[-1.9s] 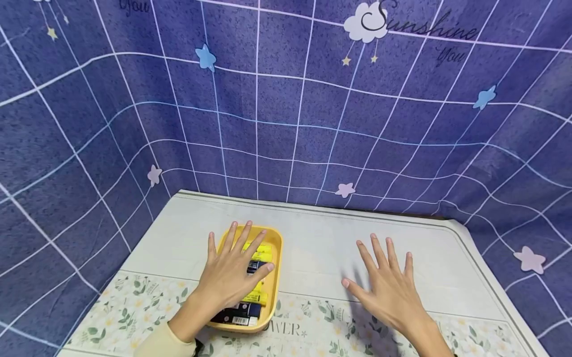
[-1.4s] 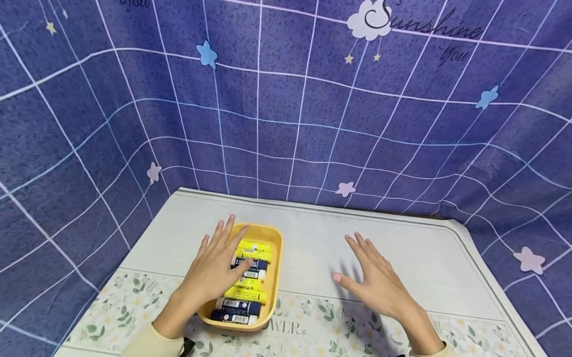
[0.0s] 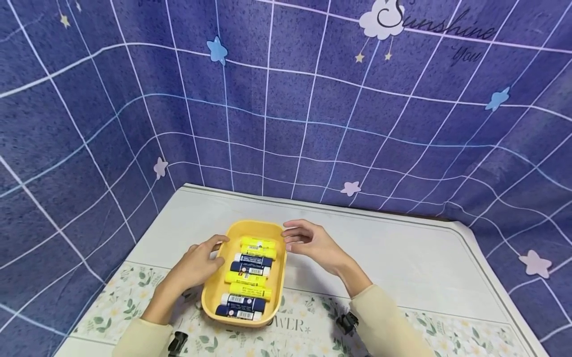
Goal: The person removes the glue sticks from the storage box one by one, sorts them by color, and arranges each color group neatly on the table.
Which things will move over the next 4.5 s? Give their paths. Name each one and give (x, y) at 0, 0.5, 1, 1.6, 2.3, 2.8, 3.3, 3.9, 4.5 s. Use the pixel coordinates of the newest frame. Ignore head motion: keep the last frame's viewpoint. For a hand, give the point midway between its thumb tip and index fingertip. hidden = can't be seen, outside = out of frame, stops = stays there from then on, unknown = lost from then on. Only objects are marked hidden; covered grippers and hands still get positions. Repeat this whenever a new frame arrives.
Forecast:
yellow glue stick: (258, 243) (258, 243) (258, 243) (257, 247) (254, 241) (277, 218) (307, 214) (316, 237) (313, 240)
right hand: (279, 236) (251, 236) (244, 239) (243, 242) (241, 235) (264, 208) (299, 203) (310, 226) (306, 230)

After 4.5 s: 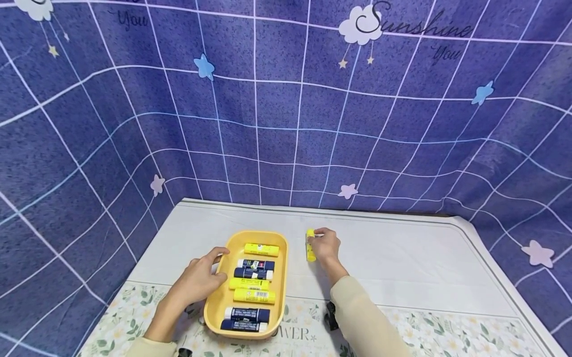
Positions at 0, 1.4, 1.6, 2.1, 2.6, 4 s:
navy blue glue stick: (256, 265) (256, 265) (256, 265) (256, 265) (249, 266) (314, 270)
right hand: (305, 236) (256, 246) (250, 253) (244, 265) (244, 267) (309, 263)

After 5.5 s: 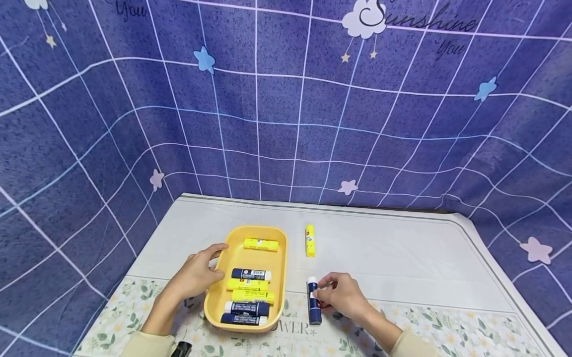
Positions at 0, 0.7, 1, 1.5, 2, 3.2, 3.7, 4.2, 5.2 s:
navy blue glue stick: (251, 275) (251, 275) (251, 275) (251, 275) (244, 271) (244, 261) (257, 244) (298, 249) (339, 293)
right hand: (309, 291) (278, 252) (257, 253) (239, 264) (240, 271) (235, 261) (248, 235) (292, 240) (333, 283)

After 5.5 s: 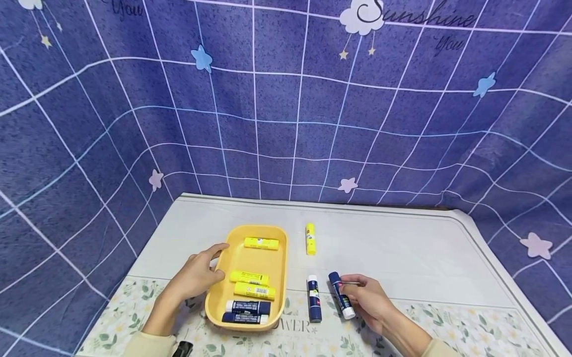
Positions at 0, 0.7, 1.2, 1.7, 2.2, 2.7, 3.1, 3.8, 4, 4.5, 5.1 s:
navy blue glue stick: (341, 296) (340, 295) (336, 298) (326, 295) stops
yellow glue stick: (249, 279) (249, 279) (249, 279) (249, 279) (249, 279) (249, 279) (249, 279) (247, 279) (248, 279) (247, 269) (297, 225)
right hand: (333, 285) (333, 286) (332, 292) (338, 266) (297, 240) (254, 250) (240, 263) (239, 278) (239, 278) (240, 265) (293, 219)

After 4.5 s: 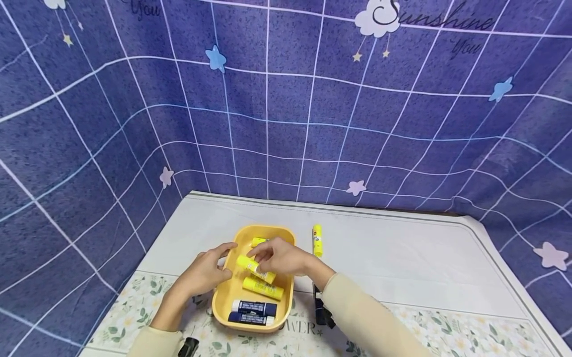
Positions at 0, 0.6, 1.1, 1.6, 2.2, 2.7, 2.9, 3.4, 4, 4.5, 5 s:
yellow glue stick: (256, 269) (308, 226) (341, 230) (336, 240) (333, 240) stops
right hand: (248, 264) (301, 220) (334, 224) (331, 236) (329, 236) (337, 229) (331, 224) (293, 227) (251, 262) (250, 273) (246, 287)

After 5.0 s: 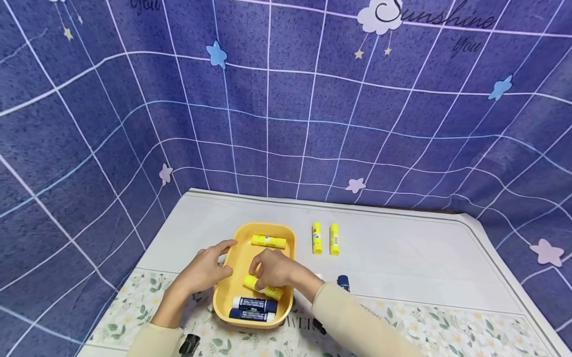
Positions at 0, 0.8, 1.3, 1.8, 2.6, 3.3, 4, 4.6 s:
yellow glue stick: (263, 287) (260, 283) (277, 245) (312, 225) (358, 230) (354, 238) stops
right hand: (247, 284) (245, 276) (267, 235) (306, 215) (353, 220) (351, 230) (350, 236) (351, 225)

